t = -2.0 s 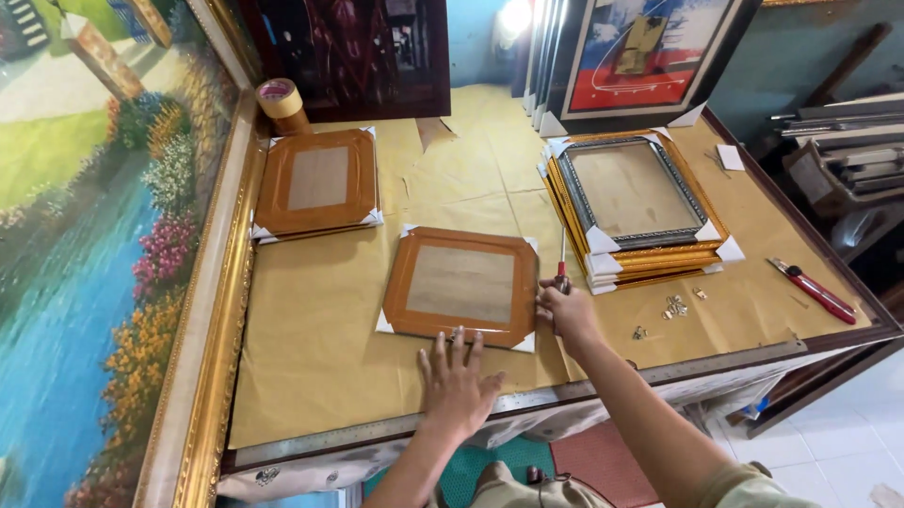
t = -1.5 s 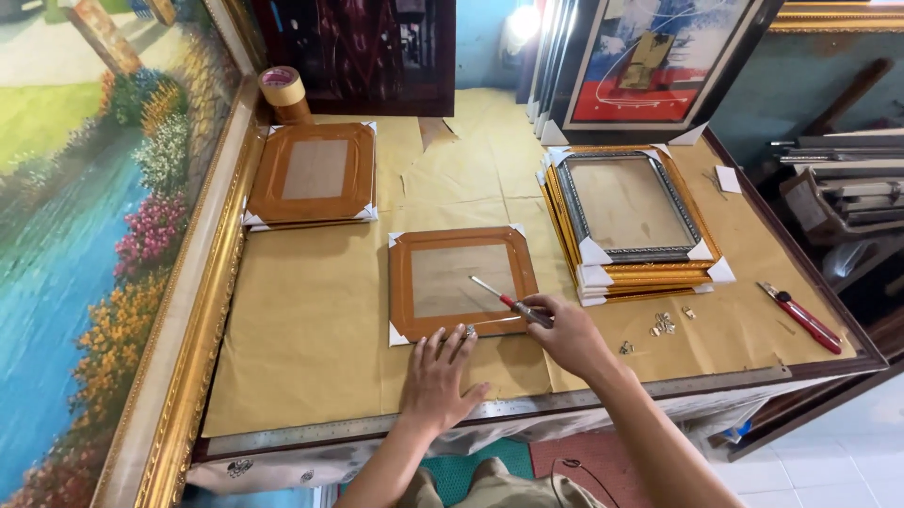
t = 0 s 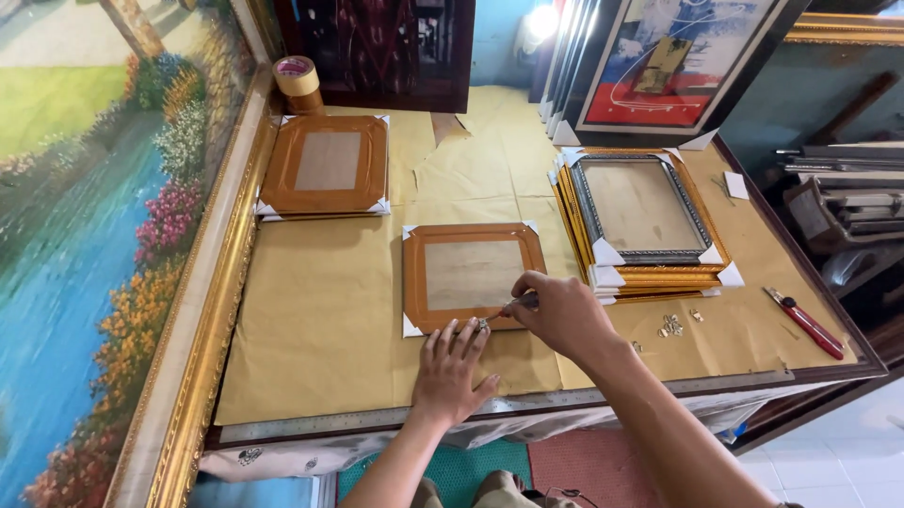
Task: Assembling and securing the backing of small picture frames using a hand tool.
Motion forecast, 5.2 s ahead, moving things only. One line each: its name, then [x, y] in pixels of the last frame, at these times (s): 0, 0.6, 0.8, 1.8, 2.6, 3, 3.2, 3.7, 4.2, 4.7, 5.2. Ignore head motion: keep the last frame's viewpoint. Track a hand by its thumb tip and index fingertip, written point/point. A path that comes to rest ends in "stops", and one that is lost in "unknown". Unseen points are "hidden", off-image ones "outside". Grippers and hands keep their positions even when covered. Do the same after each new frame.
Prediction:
red-handled screwdriver: [508, 308] [498, 309] [496, 305] [486, 312] [494, 296] [492, 298] [489, 300] [494, 301] [486, 297] [497, 298] [487, 299]
right hand: [508, 310]/[517, 298] [490, 298]/[517, 304] [477, 273]/[527, 300] [459, 310]/[508, 271] [497, 314]/[472, 222] [495, 277]/[509, 273] [493, 300]/[490, 292] [469, 273]/[516, 290] [499, 283]/[479, 294] [474, 267]/[523, 283] [507, 283]/[489, 299]

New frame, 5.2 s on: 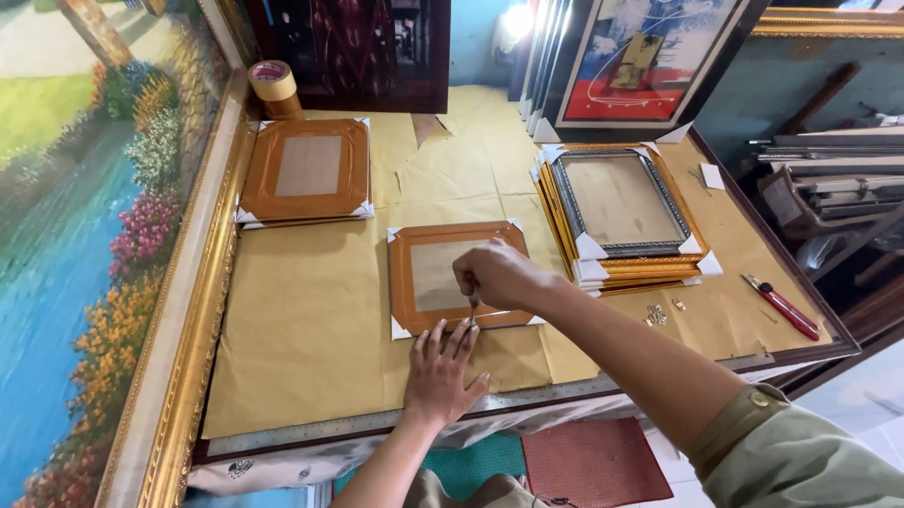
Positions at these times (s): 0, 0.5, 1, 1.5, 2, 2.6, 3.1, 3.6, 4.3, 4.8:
right hand: [494, 280]/[477, 297] [442, 271]/[490, 292] [494, 279]/[474, 299] [459, 266]/[489, 281] [481, 291]/[467, 289] [485, 276]/[488, 268] [484, 298]/[449, 233] [484, 285]/[480, 268] [457, 265]/[496, 289] [471, 288]/[470, 289]

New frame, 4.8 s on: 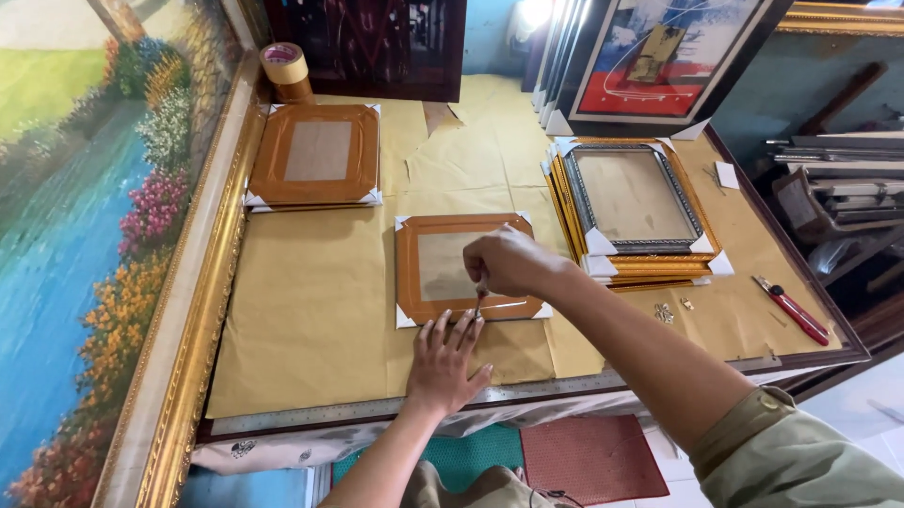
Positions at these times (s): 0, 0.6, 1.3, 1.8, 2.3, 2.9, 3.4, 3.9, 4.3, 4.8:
right hand: [479, 279]/[478, 280] [493, 265]/[507, 268] [459, 306]/[463, 215] [487, 267]/[482, 253] [466, 281]/[487, 228] [488, 277]/[482, 270] [470, 256]/[510, 261] [488, 276]/[484, 284] [484, 263]/[505, 256] [490, 274]/[477, 280]

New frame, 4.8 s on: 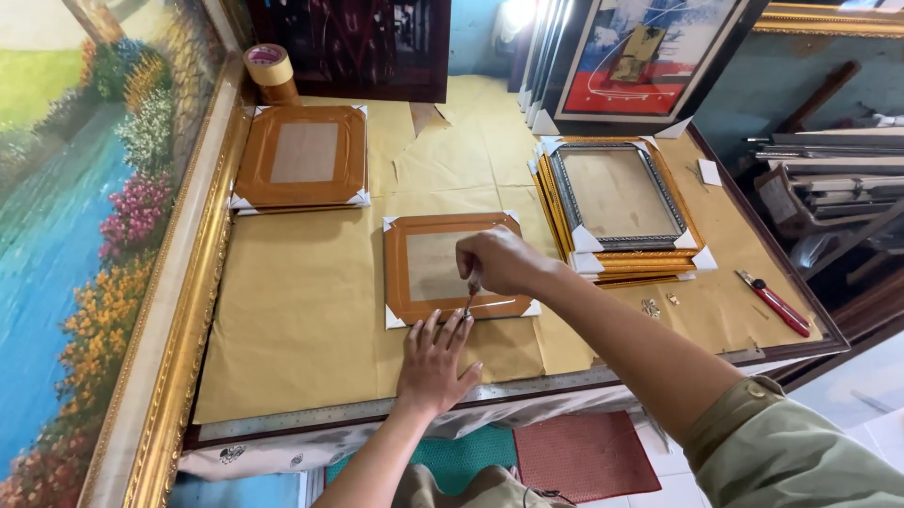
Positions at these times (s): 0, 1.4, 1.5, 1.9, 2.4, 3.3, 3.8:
right hand: [478, 273]/[465, 279] [476, 258]/[502, 253] [498, 272]/[502, 266] [482, 272]/[477, 272] [455, 257]/[493, 249] [449, 272]/[473, 221] [470, 285]/[479, 272]

